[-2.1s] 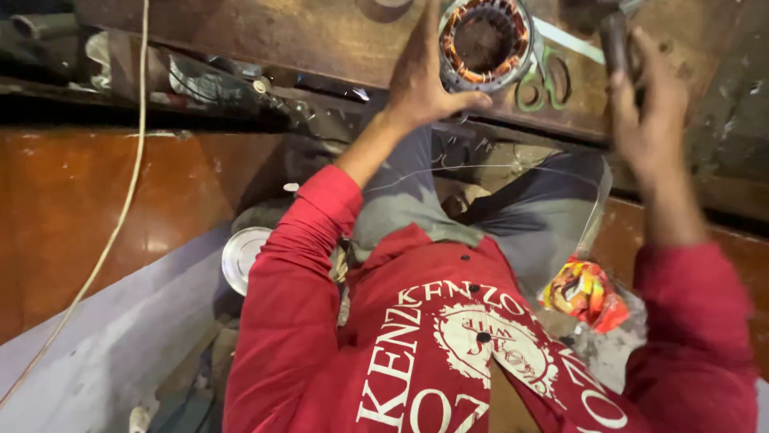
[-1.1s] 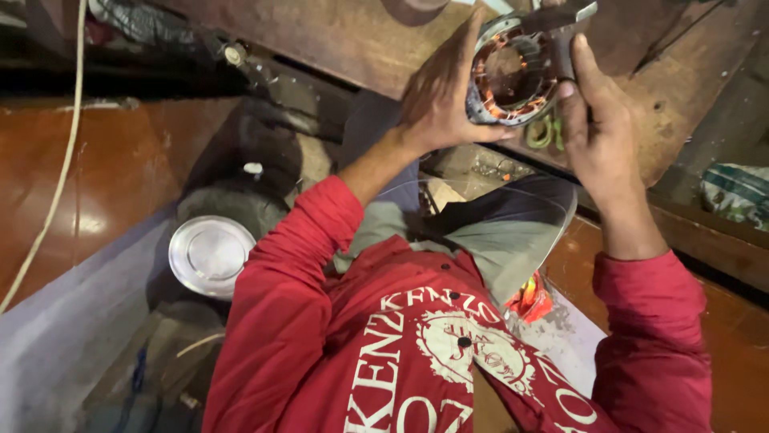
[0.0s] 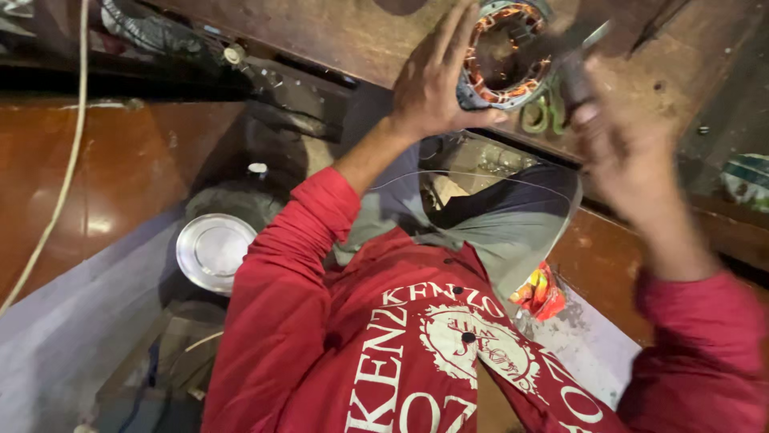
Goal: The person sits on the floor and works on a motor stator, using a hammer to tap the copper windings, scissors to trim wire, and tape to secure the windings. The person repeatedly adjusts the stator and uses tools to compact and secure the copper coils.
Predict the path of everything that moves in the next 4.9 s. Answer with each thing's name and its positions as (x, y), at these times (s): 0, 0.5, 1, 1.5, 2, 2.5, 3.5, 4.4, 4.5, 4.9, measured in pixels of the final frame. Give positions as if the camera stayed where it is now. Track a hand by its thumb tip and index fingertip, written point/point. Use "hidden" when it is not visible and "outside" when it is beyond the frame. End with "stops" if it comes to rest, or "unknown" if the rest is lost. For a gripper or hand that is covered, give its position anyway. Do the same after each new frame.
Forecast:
motor stator with copper windings: (505, 53) (509, 54) (505, 60) (512, 76) (512, 73) (511, 81) (520, 72) (522, 65) stops
hammer with dark wooden handle: (582, 96) (576, 107) (525, 116) (552, 141) (510, 138) (499, 160) (500, 150) (524, 139) (520, 119) (567, 66)
left hand: (505, 113)/(471, 4) (504, 115)/(476, 2) (497, 115)/(468, 6) (508, 134)/(465, 45) (503, 100)/(466, 38) (490, 132)/(480, 33) (495, 123)/(486, 6) (512, 125)/(470, 39) (512, 123)/(470, 41) (516, 117)/(475, 40)
right hand: (581, 111)/(578, 80) (577, 96)/(571, 55) (532, 109)/(546, 68) (563, 133)/(580, 97) (519, 121)/(539, 80) (507, 145)/(521, 109) (518, 127)/(537, 92) (517, 150)/(537, 109) (514, 140)/(534, 98) (562, 80)/(585, 37)

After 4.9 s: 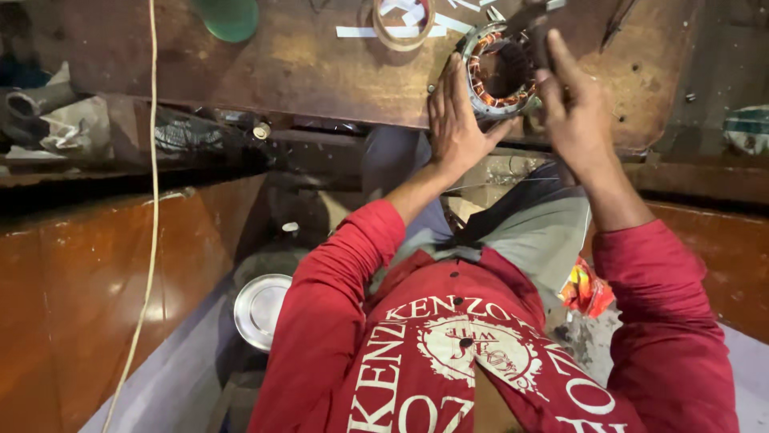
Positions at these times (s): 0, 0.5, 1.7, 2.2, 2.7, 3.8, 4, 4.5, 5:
motor stator with copper windings: (500, 70) (495, 73) (515, 67) (505, 94) (489, 99) (493, 61) (475, 83) (460, 98) (457, 91)
hammer with dark wooden handle: (544, 66) (587, 120) (619, 121) stops
left hand: (511, 121)/(454, 64) (508, 123)/(457, 66) (486, 132)/(511, 94) (484, 151)/(452, 63) (478, 146)/(438, 67) (502, 58)/(475, 63) (476, 10)/(481, 31) (439, 45)/(446, 49) (431, 47)/(442, 66)
right hand: (542, 80)/(553, 38) (578, 122)/(604, 92) (521, 127)/(512, 103) (563, 57)/(567, 26) (442, 55)/(459, 5) (531, 193)/(523, 185) (508, 192)/(504, 183) (444, 143)/(440, 129) (442, 259)/(437, 238)

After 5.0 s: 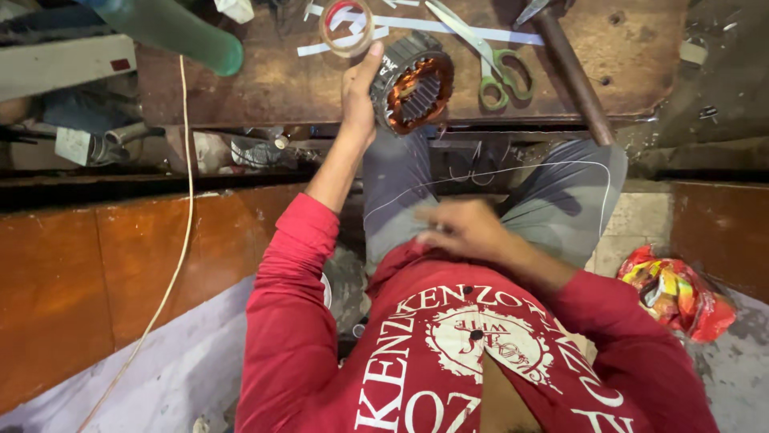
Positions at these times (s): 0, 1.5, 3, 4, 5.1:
motor stator with copper windings: (412, 84) (408, 97) (398, 108) stops
left hand: (373, 52)/(394, 66) (366, 87)/(385, 103) (354, 95)/(366, 119) (355, 91)/(375, 109) (353, 90)/(367, 113)
right hand: (426, 242)/(421, 223) (465, 193)/(458, 179) (492, 182)/(493, 167) (493, 146)/(515, 119) (582, 233)/(594, 225)

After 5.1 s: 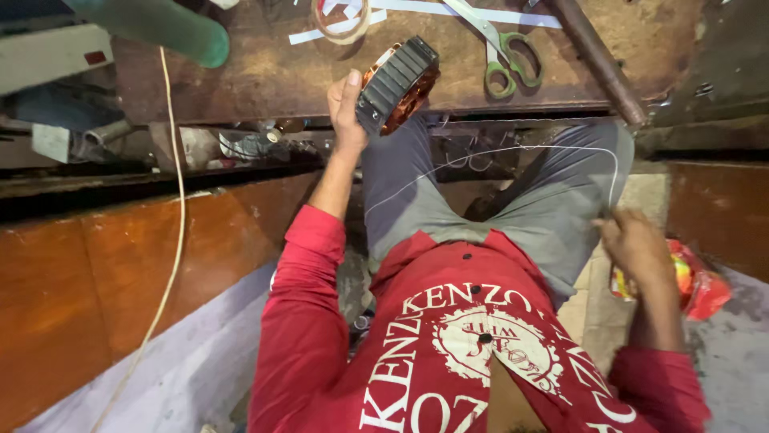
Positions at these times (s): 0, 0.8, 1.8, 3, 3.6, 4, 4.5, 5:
motor stator with copper windings: (398, 87) (400, 90) (441, 48) (439, 51) (442, 55) (440, 53) (438, 64) (426, 66)
hammer with dark wooden handle: (591, 51) (591, 51) (504, 125) (504, 110) (481, 124) (488, 123) (491, 119) (494, 141)
left hand: (352, 71)/(367, 96) (351, 75)/(362, 102) (437, 22)/(427, 44) (414, 51)/(414, 49) outside/(454, 38) outside/(442, 28) outside/(447, 40) (422, 65)/(424, 62)
right hand: (595, 219)/(607, 210) (527, 221)/(523, 227) (499, 131)/(512, 90) (497, 121)/(512, 82) (478, 130)/(485, 92) (478, 131)/(483, 94) (480, 120)/(484, 86) (486, 151)/(497, 119)

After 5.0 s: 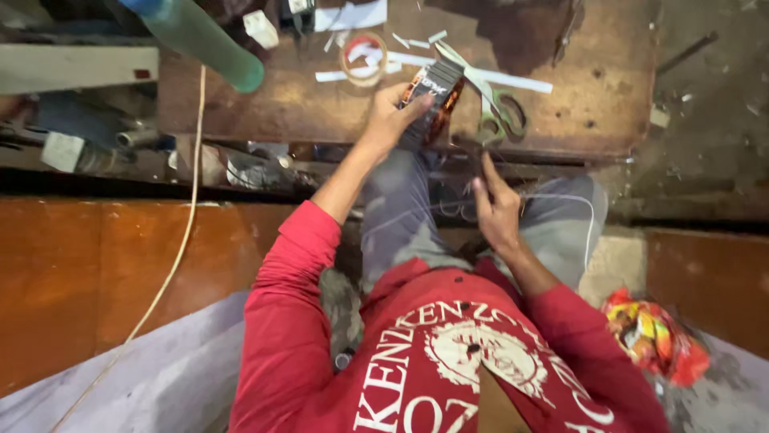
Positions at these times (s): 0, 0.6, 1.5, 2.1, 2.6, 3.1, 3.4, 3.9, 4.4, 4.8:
motor stator with copper windings: (433, 101) (443, 101) (437, 101) (441, 74) (436, 101) (435, 98) (438, 103) (435, 98) (438, 89) (449, 122)
hammer with dark wooden handle: (485, 176) (493, 148) (479, 140) (494, 151) (485, 151) (479, 152) (479, 151) (506, 152) (555, 91) (573, 105)
left hand: (430, 98)/(431, 99) (460, 62)/(454, 89) (452, 57)/(454, 79) (434, 92)/(437, 81) (452, 68)/(449, 92) (450, 67)/(446, 91) (451, 70)/(446, 95) (424, 76)/(434, 87) (414, 84)/(428, 91) (393, 95)/(428, 102)
right hand: (478, 180)/(489, 152) (483, 162)/(494, 130) (473, 156)/(481, 124) (490, 161)/(505, 132) (478, 162)/(488, 128) (470, 169)/(476, 137) (474, 165)/(481, 134) (497, 151)/(513, 126) (549, 103)/(551, 77) (462, 114)/(468, 79)

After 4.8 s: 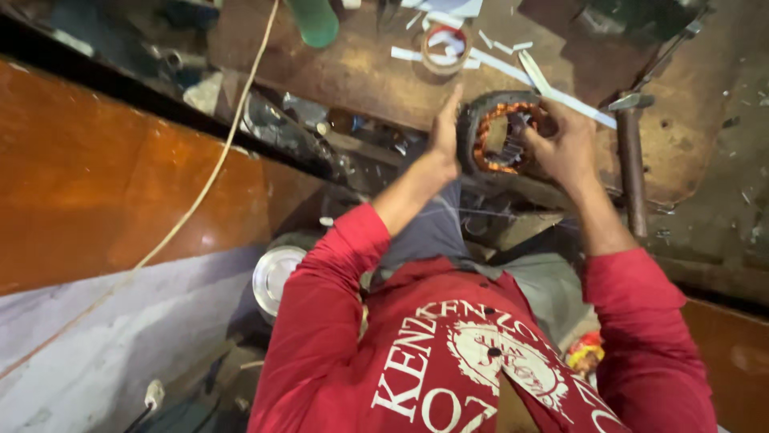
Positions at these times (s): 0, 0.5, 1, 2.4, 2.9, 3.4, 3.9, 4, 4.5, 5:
motor stator with copper windings: (505, 136) (511, 122) (512, 123) (505, 118) (502, 121) (505, 118) (514, 115) (516, 114) (516, 119) (509, 115)
left hand: (456, 95)/(489, 111) (500, 118)/(484, 79) (492, 117)/(495, 80) (489, 111)/(473, 91) (477, 117)/(469, 103) (475, 105)/(473, 100) (507, 115)/(490, 77) (508, 114)/(496, 78) (497, 102)/(501, 77) (495, 101)/(496, 76)
right hand: (523, 131)/(537, 100) (529, 116)/(548, 89) (515, 101)/(516, 85) (502, 101)/(491, 91) (494, 99)/(483, 94) (494, 84)/(487, 83) (533, 70)/(534, 68) (534, 69)/(536, 70) (519, 78)/(515, 68) (507, 87)/(502, 76)

